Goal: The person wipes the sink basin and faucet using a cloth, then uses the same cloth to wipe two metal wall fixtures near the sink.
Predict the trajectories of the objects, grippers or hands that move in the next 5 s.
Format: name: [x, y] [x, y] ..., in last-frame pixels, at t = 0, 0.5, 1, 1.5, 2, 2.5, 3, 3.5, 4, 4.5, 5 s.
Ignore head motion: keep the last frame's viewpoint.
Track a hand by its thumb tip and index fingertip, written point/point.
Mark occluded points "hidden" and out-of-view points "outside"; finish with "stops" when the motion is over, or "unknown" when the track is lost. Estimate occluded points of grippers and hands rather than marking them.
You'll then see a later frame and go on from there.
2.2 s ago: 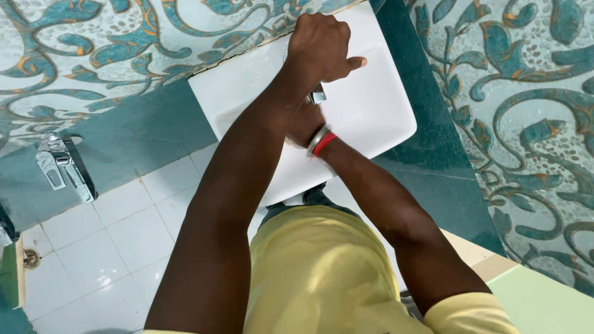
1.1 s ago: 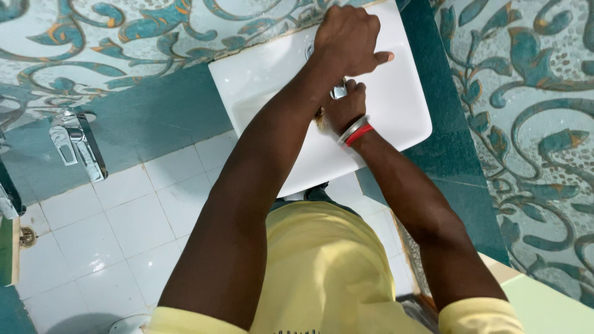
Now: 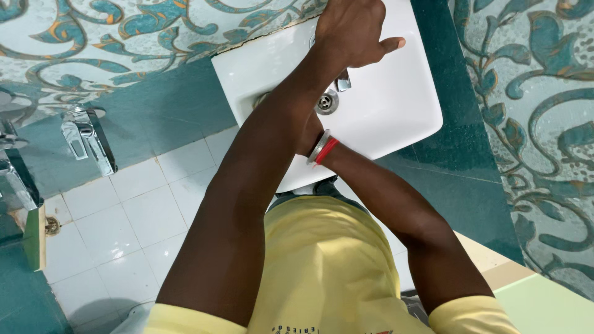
cream striped cleaning cloth: [262, 101] [321, 108] [327, 110] [302, 150] [313, 134] [326, 122] [345, 120] [308, 151] [342, 135] [328, 131] [326, 110]
left hand: [400, 43]/[365, 33] [399, 52]/[364, 38] [399, 50]/[361, 41] [400, 43]/[365, 34] [398, 44]/[362, 35] [397, 46]/[361, 37] [395, 43]/[362, 33] [394, 44]/[367, 21] [391, 45]/[358, 32] stops
right hand: [280, 117]/[280, 104] [327, 101]/[328, 90] [333, 101]/[338, 91] [307, 136]/[300, 127] [321, 142]/[321, 130] [334, 128]/[331, 114] [347, 133]/[346, 114] [322, 165]/[324, 150] [356, 148]/[359, 129] [335, 139]/[344, 120] [344, 116]/[354, 92]

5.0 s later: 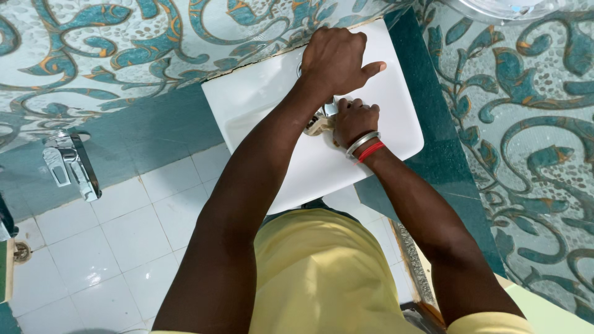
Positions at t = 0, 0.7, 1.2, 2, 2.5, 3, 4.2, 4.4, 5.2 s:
cream striped cleaning cloth: [322, 126] [371, 85] [439, 115] [405, 112] [398, 78] [397, 93] [396, 76] [399, 74] [329, 133]
left hand: [382, 67]/[350, 57] [384, 65]/[355, 57] [386, 65]/[352, 56] [384, 67]/[353, 55] [383, 68]/[352, 58] [383, 69]/[354, 58] [383, 67]/[353, 61] [380, 64]/[352, 57] [381, 80]/[350, 67]
right hand: [339, 132]/[348, 109] [386, 82]/[391, 68] [448, 129]/[465, 107] [397, 132]/[411, 103] [395, 92]/[410, 61] [372, 99]/[380, 73] [400, 97]/[398, 74] [383, 91]/[388, 70] [341, 142]/[331, 134]

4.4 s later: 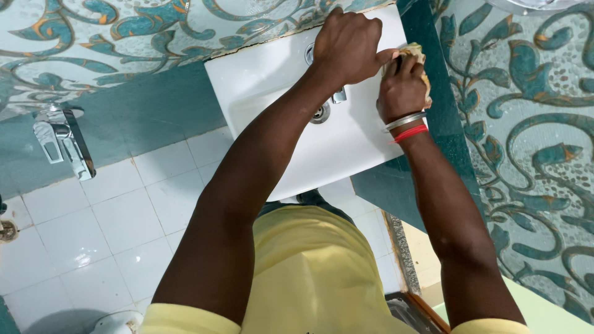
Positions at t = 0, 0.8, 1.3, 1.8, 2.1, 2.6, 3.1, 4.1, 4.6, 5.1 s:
cream striped cleaning cloth: [409, 67] [332, 123] [369, 97] [322, 129] [297, 161] [268, 109] [321, 116] [306, 149] [285, 178] [316, 115]
left hand: [392, 55]/[364, 45] [393, 71]/[361, 56] [393, 73]/[365, 54] [400, 72]/[370, 51] [402, 74]/[370, 52] [402, 71]/[374, 44] [399, 70]/[367, 53] [397, 73]/[369, 47] [394, 75]/[355, 60] [391, 77]/[354, 64]
right hand: [391, 84]/[398, 62] [344, 134]/[334, 125] [369, 111]/[374, 70] [321, 134]/[313, 117] [295, 163]/[283, 148] [269, 132]/[271, 125] [329, 113]/[324, 100] [311, 152]/[302, 144] [281, 169]/[276, 157] [322, 111]/[318, 95]

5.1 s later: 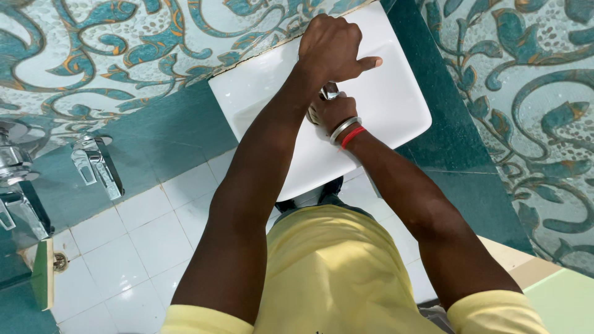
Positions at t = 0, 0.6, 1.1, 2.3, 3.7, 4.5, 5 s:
cream striped cleaning cloth: [316, 113] [384, 47] [315, 135] [371, 59] hidden [358, 149] [364, 151]
left hand: [378, 63]/[340, 56] [379, 61]/[342, 52] [382, 56]/[344, 49] [380, 46]/[347, 40] [397, 156]/[393, 125] [356, 178]/[353, 150] [364, 190]/[361, 135]
right hand: [321, 109]/[315, 94] [379, 80]/[387, 53] [317, 147]/[309, 134] [377, 57]/[384, 41] [340, 165]/[335, 150] [345, 191]/[342, 172] [367, 174]/[358, 156]

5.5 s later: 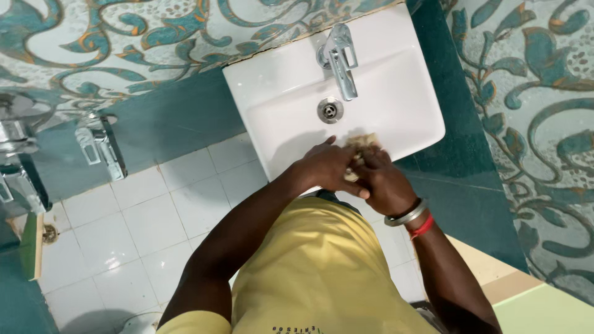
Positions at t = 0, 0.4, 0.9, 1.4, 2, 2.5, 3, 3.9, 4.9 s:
cream striped cleaning cloth: [359, 155] [277, 169] [287, 183] [310, 235] [266, 259] [244, 239] [230, 212] [145, 89] [178, 91]
left hand: [364, 199]/[353, 157] [292, 193]/[271, 152] [289, 235]/[281, 189] [284, 255]/[284, 232] [213, 266]/[218, 253] [156, 258]/[153, 243] [139, 223]/[137, 210] [135, 104]/[95, 87] [105, 100]/[107, 96]
right hand: [357, 185]/[351, 165] [279, 179]/[266, 160] [299, 215]/[291, 197] [347, 247]/[345, 237] [338, 259]/[331, 248] [325, 216]/[319, 206] [321, 212]/[319, 199] [191, 69]/[209, 60] [240, 66]/[238, 69]

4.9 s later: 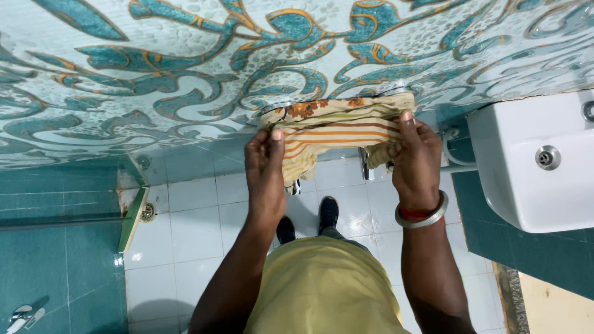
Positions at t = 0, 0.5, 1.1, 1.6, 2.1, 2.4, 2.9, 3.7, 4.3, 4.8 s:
cream striped cleaning cloth: [338, 132] [329, 157] [334, 138] [352, 102] [348, 106] [353, 102] [348, 112] [350, 117] [356, 115] [357, 117]
left hand: [274, 136]/[266, 128] [287, 142]/[292, 135] [291, 117]/[304, 113] [315, 85]/[320, 74] [309, 97]/[324, 90] [322, 84]/[326, 77] [316, 94]/[325, 89] [310, 91]/[293, 96] [308, 84]/[326, 79] [321, 107]/[300, 103]
right hand: [410, 114]/[398, 114] [373, 131]/[362, 129] [379, 105]/[372, 105] [400, 71]/[395, 70] [401, 76]/[390, 73] [396, 76]/[393, 77] [386, 94]/[393, 86] [393, 104]/[412, 85] [405, 80]/[386, 77] [394, 107]/[424, 96]

